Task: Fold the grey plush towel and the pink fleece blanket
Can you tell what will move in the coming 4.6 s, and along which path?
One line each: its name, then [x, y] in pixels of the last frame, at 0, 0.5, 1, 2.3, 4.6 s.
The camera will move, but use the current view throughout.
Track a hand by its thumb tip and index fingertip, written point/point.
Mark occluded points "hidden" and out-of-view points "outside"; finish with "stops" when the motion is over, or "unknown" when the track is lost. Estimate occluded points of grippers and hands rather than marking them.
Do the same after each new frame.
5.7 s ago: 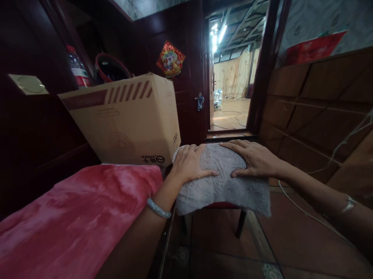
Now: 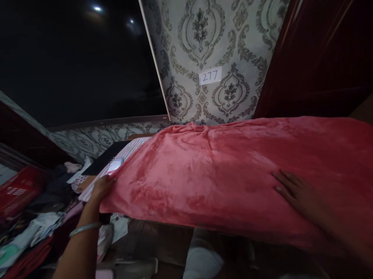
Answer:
pink fleece blanket: [233, 174] hidden hidden [216, 160] [213, 154]
right hand: [277, 187]/[271, 175] [273, 211]/[267, 196] [267, 183]/[259, 183] [224, 123]/[222, 124] [224, 118]/[224, 117]

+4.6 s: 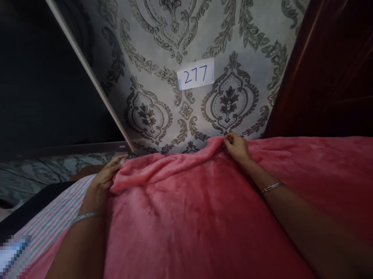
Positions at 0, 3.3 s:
right hand: [224, 141]/[223, 139] [216, 155]/[215, 150]

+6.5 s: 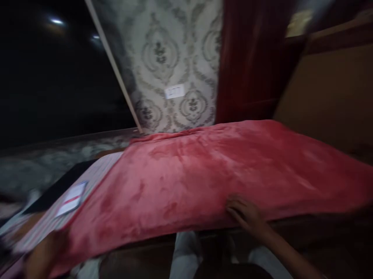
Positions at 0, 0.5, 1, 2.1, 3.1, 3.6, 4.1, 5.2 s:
pink fleece blanket: hidden [208, 169] [208, 169] [208, 169] [208, 169] [208, 169] [240, 131] [246, 116]
right hand: [231, 207]/[225, 209] [237, 190]/[233, 176] [239, 189]/[236, 177] [241, 185]/[235, 178] [235, 161]/[235, 152] [243, 154]/[239, 147] [272, 120]/[273, 124] [253, 124]/[252, 127]

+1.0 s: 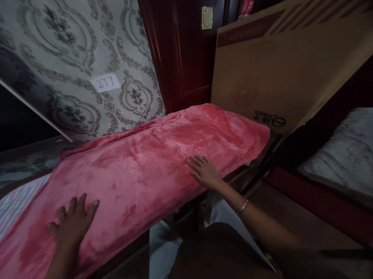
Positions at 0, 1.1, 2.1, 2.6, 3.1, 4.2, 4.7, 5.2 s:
pink fleece blanket: [140, 174] [140, 174] [140, 174] [140, 174] [180, 120] [177, 109] [174, 127] [170, 99]
left hand: [95, 199]/[85, 194] [89, 196]/[84, 195] [162, 134]/[162, 134] [174, 126]/[173, 127] [174, 127]/[174, 128] [169, 118]/[172, 122] [171, 120]/[172, 121] [166, 117]/[171, 121]
right hand: [190, 172]/[187, 162] [191, 168]/[186, 163] [185, 148]/[184, 140] [190, 140]/[186, 135] [208, 107]/[210, 110] [192, 112]/[192, 115] [190, 129]/[189, 128] [198, 101]/[196, 102]

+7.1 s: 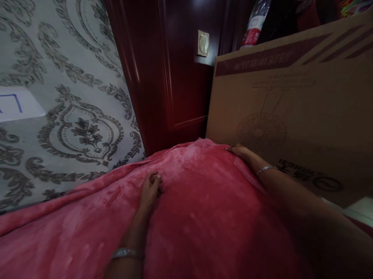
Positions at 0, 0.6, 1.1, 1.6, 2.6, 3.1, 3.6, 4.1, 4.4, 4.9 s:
left hand: [161, 174]/[158, 174] [162, 174]/[159, 173] [161, 175]/[159, 173] [162, 175]/[159, 173] [163, 175]/[161, 174] [163, 176]/[161, 175] [163, 176]/[161, 176] [159, 176]/[158, 174] [158, 182]/[156, 174] [155, 185]/[146, 178]

